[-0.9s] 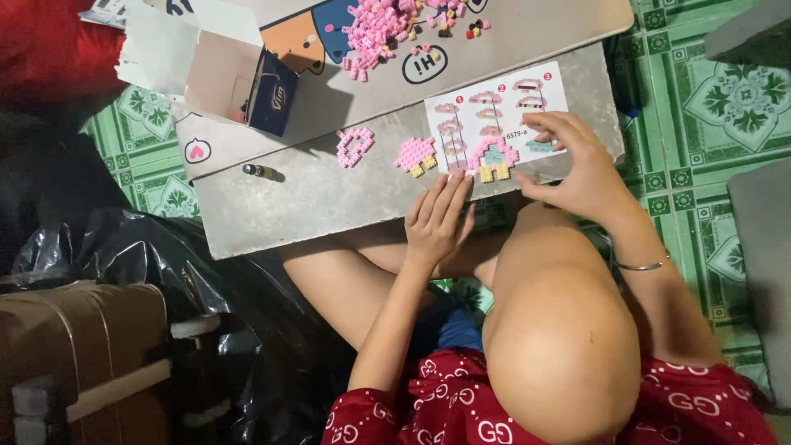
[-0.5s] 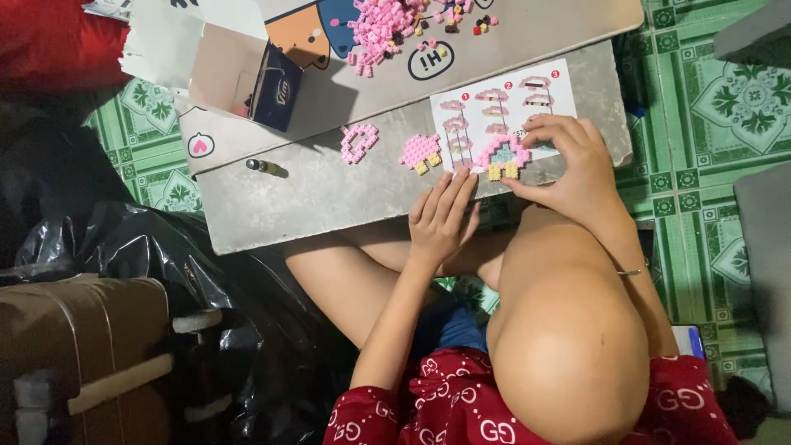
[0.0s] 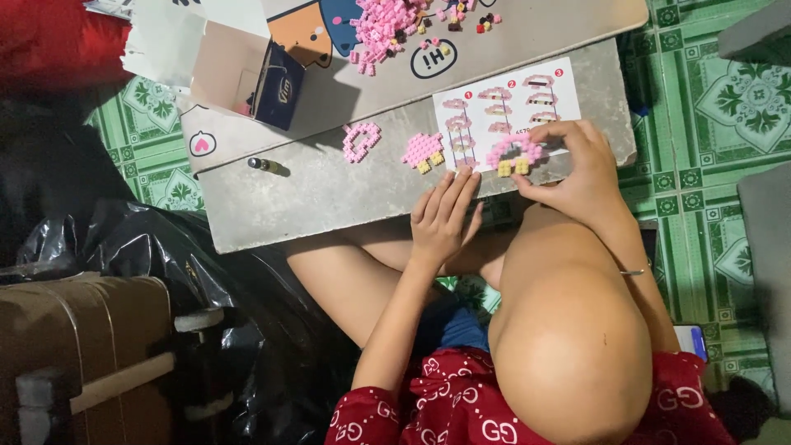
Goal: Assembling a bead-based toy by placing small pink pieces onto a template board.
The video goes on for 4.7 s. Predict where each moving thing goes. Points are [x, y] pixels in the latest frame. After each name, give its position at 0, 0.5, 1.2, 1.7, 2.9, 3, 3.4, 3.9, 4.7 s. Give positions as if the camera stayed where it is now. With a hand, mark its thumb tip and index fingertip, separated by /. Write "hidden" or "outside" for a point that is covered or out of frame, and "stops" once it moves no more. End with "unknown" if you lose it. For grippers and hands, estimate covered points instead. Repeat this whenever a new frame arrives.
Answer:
pink bead arch with yellow feet: [513, 153] [511, 150] [511, 150] [510, 151] [508, 170] [501, 168] [500, 162] [513, 151] [527, 151]
left hand: [480, 204]/[478, 175] [481, 204]/[478, 176] [481, 203]/[479, 176] [482, 204]/[479, 176] [510, 177]/[498, 151] [508, 170]/[503, 154] [520, 161]/[511, 148] [533, 144]/[533, 144] [546, 139]/[551, 132]
right hand: [517, 176]/[536, 144] [516, 174]/[534, 138] [522, 172]/[532, 138] [520, 172]/[530, 132] [516, 169]/[521, 143] [518, 171]/[521, 148] [514, 168]/[518, 154] [527, 151]/[527, 145] [539, 143]/[541, 138]

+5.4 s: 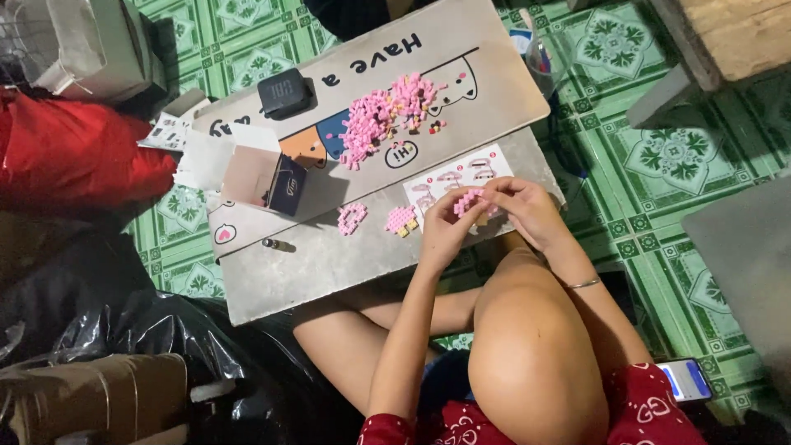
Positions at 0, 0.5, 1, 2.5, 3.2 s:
pink bead arch with yellow feet: [473, 205] [476, 202] [483, 210] [464, 228] [463, 227]
small pink bead piece: hidden hidden [508, 177] [473, 183] [474, 185]
left hand: [487, 205]/[479, 189] [485, 203]/[477, 182] [485, 210]/[475, 186] [467, 245]/[466, 232] [466, 249]/[466, 233]
right hand: [484, 195]/[482, 194] [492, 195]/[494, 195] [512, 175]/[515, 168] [473, 213]/[469, 178] [476, 199]/[476, 176]

